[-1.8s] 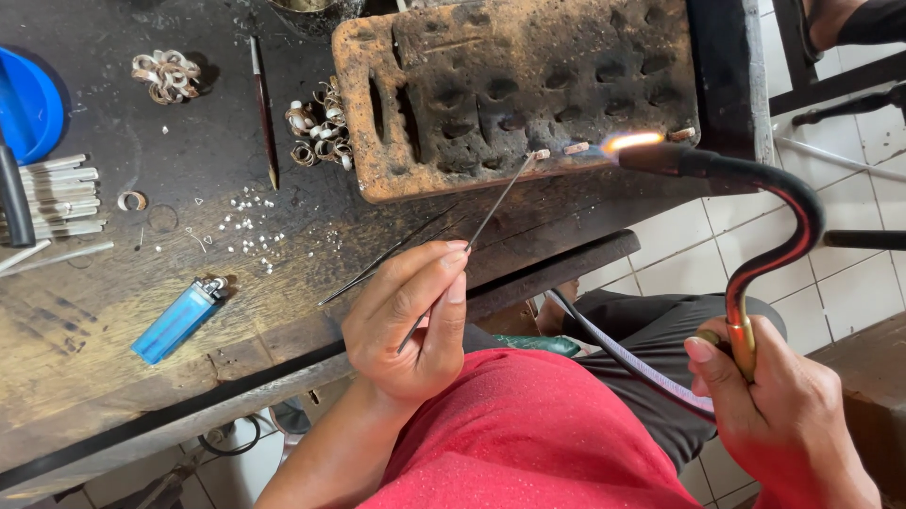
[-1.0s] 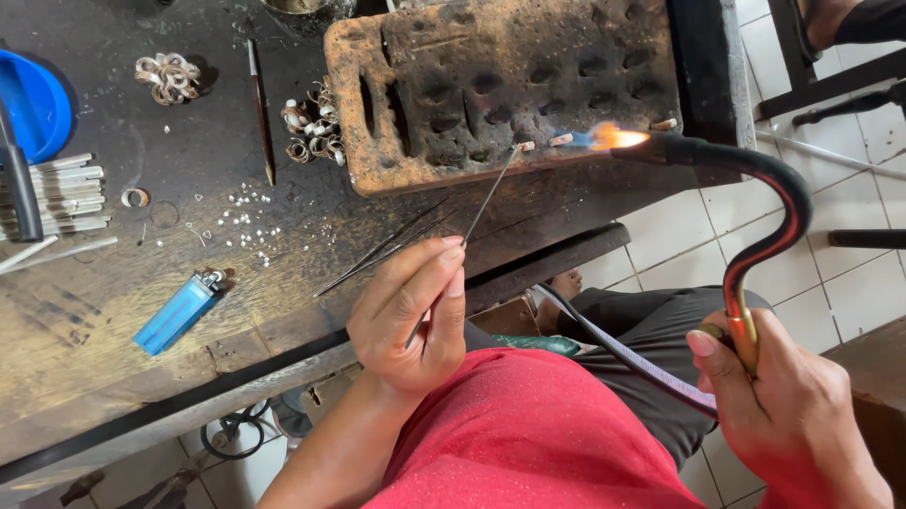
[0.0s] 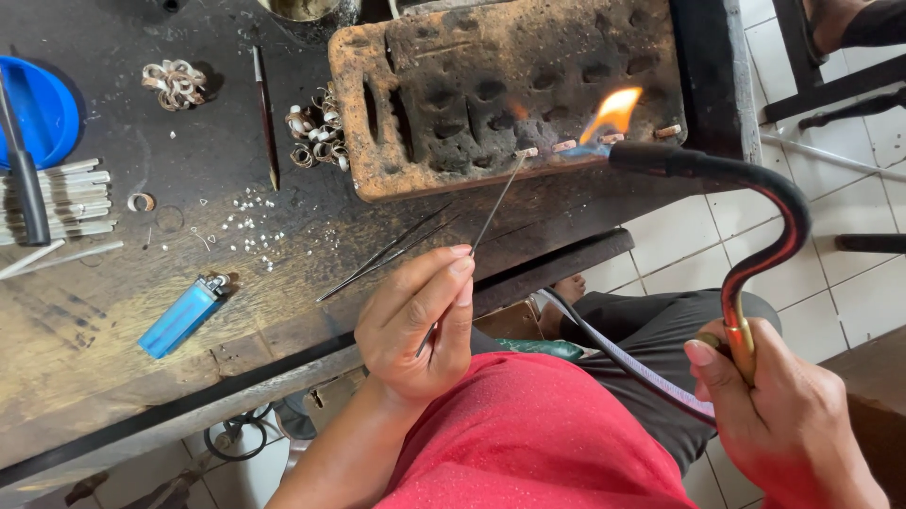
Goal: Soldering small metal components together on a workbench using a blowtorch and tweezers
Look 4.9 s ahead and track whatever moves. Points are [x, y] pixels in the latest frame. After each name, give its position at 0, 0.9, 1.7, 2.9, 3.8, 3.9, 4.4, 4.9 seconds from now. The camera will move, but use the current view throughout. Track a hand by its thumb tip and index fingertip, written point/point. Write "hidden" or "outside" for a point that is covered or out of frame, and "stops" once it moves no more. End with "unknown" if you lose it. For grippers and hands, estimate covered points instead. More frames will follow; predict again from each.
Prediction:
gas blowtorch with curved black neck: [796, 223] [798, 225] [839, 223] [780, 226] [784, 226] [789, 223] [823, 217] [801, 223]

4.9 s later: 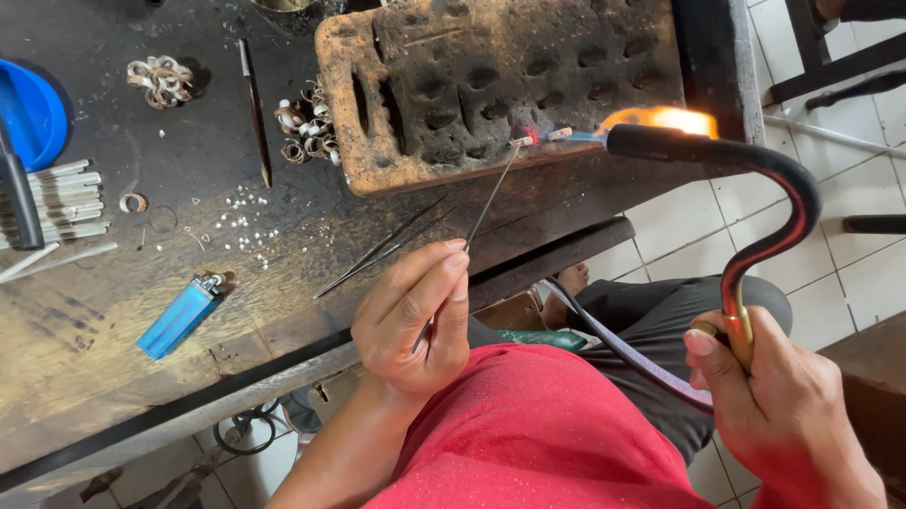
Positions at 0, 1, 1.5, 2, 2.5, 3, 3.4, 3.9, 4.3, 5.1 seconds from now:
gas blowtorch with curved black neck: [806, 205] [785, 205] [784, 205] [811, 209] [806, 210] [804, 207] [797, 208] stops

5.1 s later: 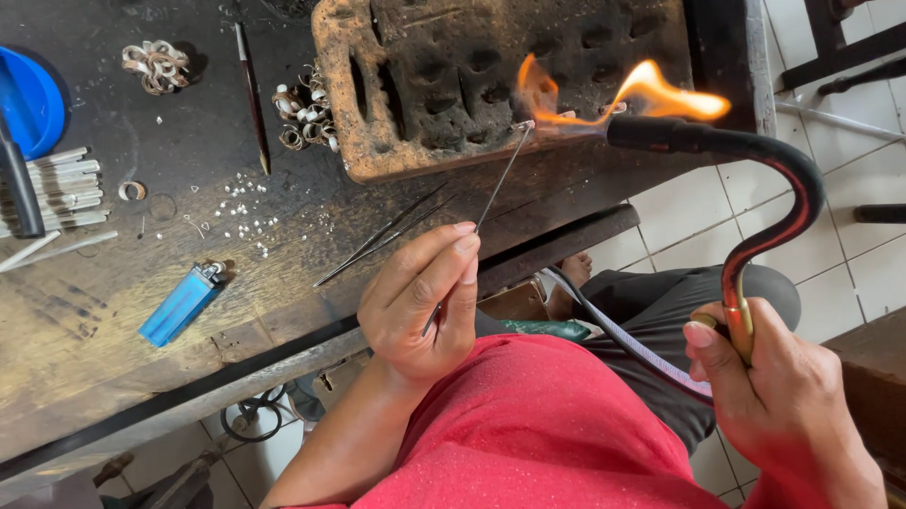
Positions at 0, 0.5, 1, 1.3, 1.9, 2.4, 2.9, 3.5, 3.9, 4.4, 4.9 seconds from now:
gas blowtorch with curved black neck: [808, 192] [806, 192] [801, 194] [825, 186] [823, 186] [805, 191] [804, 192] [799, 194] [802, 193] [827, 183] [796, 194]
right hand: [702, 331]/[710, 343] [700, 331]/[720, 352] [699, 332]/[728, 357] [708, 330]/[723, 342] [706, 330]/[725, 347] [700, 331]/[714, 347] [699, 330]/[724, 354] [698, 331]/[715, 349] [698, 331]/[721, 352] [713, 331]/[727, 339] [710, 336]/[725, 338]

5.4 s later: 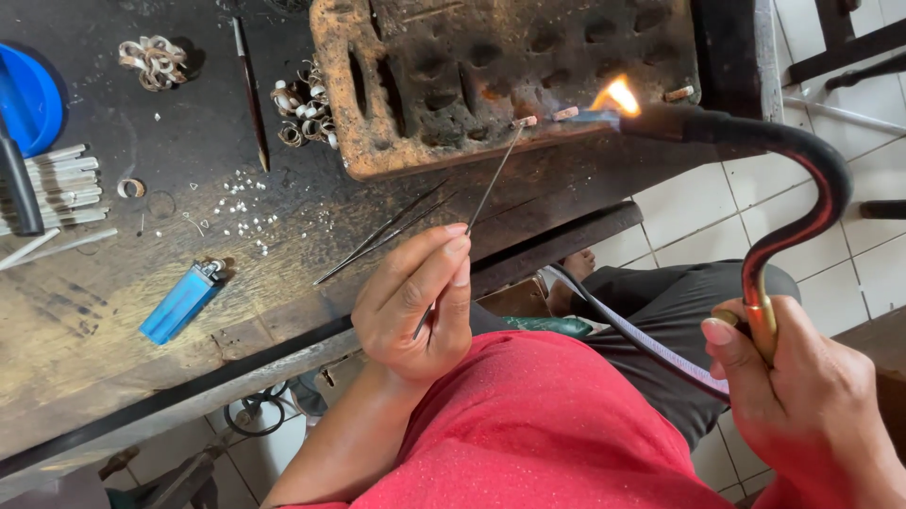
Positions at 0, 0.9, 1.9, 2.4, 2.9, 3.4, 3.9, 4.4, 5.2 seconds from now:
gas blowtorch with curved black neck: [834, 184] [805, 186] [808, 191] [802, 188] [804, 187] stops
right hand: [718, 331]/[738, 342] [708, 330]/[720, 333] [708, 334]/[720, 339] stops

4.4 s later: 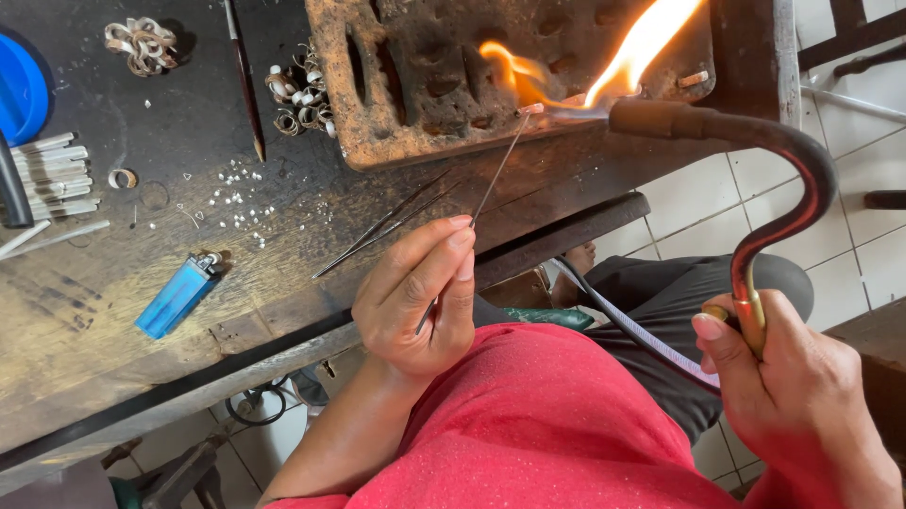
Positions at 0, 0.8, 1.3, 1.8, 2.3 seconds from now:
gas blowtorch with curved black neck: [820, 178] [824, 174] [825, 175] [830, 172] [889, 161]

